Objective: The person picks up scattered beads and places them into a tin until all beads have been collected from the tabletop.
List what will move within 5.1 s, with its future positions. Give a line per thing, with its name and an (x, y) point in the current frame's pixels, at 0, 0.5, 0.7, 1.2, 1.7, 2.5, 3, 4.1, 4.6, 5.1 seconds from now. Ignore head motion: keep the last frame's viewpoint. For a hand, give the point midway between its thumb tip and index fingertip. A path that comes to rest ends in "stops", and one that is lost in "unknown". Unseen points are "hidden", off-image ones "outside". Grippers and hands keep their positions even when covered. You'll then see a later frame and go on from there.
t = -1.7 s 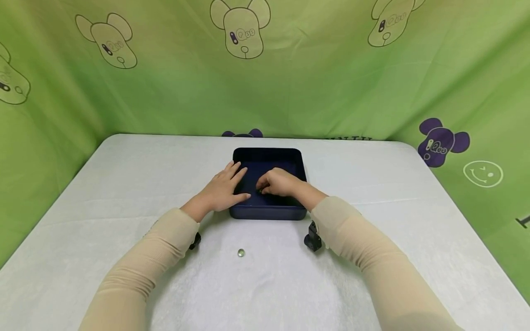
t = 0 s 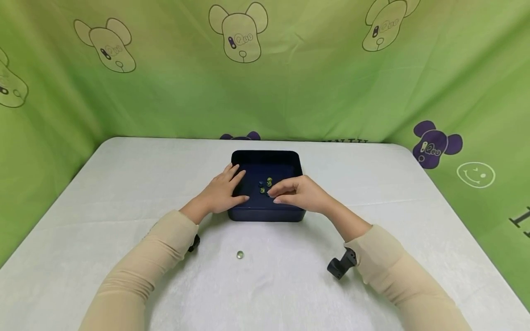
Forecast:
clear greenish glass bead: (240, 255) (240, 255) (240, 255) (240, 255) (240, 255) (239, 254) (240, 253) (249, 240) (260, 220) (268, 201)
right hand: (286, 197) (283, 213) (280, 220) (268, 236) (260, 248) (252, 256) (252, 256) (261, 240) (273, 220) (280, 203)

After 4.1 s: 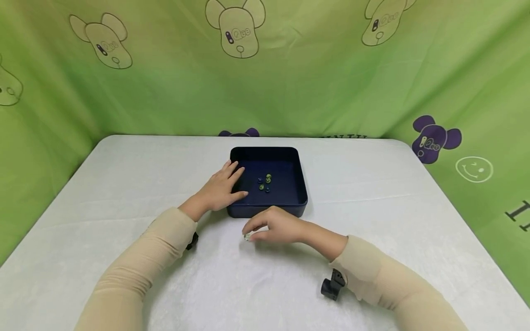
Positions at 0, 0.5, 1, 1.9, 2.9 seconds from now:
clear greenish glass bead: (248, 237) (259, 217) (266, 198) (269, 182) hidden
right hand: (260, 237) (272, 217) (279, 200) (284, 183) unknown

